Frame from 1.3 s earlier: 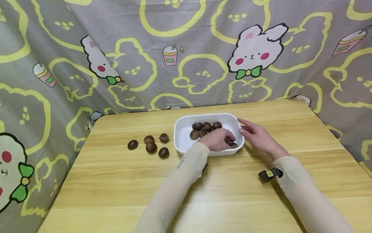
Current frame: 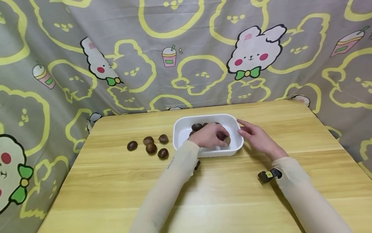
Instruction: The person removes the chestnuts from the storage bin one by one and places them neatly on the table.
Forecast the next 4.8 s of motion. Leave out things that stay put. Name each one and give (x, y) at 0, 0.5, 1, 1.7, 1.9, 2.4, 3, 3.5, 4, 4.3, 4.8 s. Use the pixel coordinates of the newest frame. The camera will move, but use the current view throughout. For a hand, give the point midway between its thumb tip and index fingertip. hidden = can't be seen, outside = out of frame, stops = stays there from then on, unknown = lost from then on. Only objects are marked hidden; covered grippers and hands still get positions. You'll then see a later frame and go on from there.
brown chestnut: (227, 140) (209, 133) (178, 134) (141, 146) (134, 151) (133, 156) stops
left hand: (229, 142) (210, 134) (179, 135) (141, 146) (134, 151) (133, 156) (133, 157) (132, 154) (152, 136) (177, 131) (195, 134)

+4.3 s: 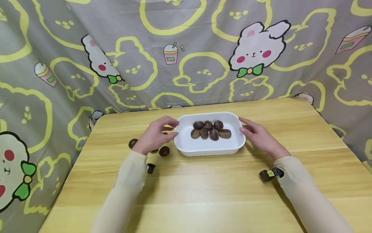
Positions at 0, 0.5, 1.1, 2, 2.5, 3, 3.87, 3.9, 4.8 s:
brown chestnut: (195, 133) (195, 133) (197, 133) (197, 134) (198, 135) (195, 134) (171, 143) (170, 145) (161, 163)
left hand: (178, 130) (196, 132) (198, 134) (197, 136) (199, 135) (196, 135) (171, 145) (170, 146) (161, 164)

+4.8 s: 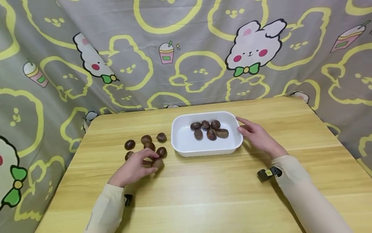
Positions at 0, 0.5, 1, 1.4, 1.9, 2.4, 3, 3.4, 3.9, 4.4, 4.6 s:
left hand: (158, 165) (158, 168) (158, 167) (157, 152) (175, 134) (194, 128) (200, 134) (200, 135) stops

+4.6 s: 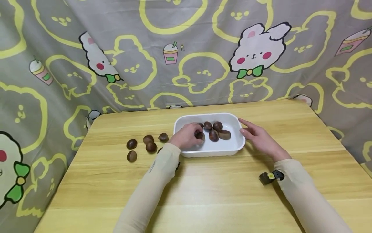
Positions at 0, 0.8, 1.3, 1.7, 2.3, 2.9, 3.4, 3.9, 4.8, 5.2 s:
brown chestnut: (199, 136) (192, 133) (182, 133) (169, 140) (152, 155) (149, 166) (149, 166) (148, 166) hidden hidden
left hand: (204, 137) (195, 135) (184, 135) (171, 141) (153, 157) (150, 168) (149, 168) (150, 166) (183, 138) (201, 134)

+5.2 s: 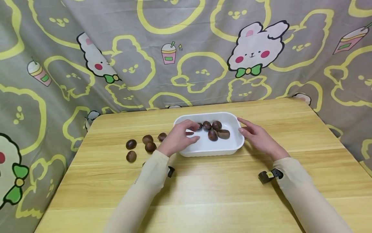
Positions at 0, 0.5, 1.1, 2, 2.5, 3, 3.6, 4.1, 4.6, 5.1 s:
brown chestnut: (213, 135) (213, 135) (213, 135) (214, 137) (214, 136) (207, 135) (189, 133) (169, 136) (149, 146) (135, 156)
left hand: (200, 134) (211, 132) (214, 134) (214, 138) (213, 138) (210, 136) (191, 134) (171, 138) (150, 148) (135, 157)

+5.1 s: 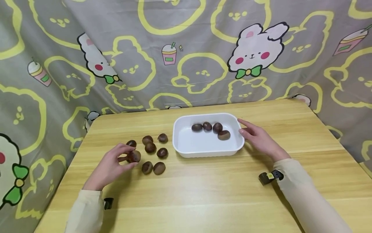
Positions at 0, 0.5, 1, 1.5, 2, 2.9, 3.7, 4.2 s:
brown chestnut: (135, 157) (126, 162) (127, 167) (128, 168) (128, 169) hidden (127, 169) (127, 169)
left hand: (135, 157) (126, 164) (126, 168) (127, 170) (126, 169) (163, 140) (198, 126) (199, 129)

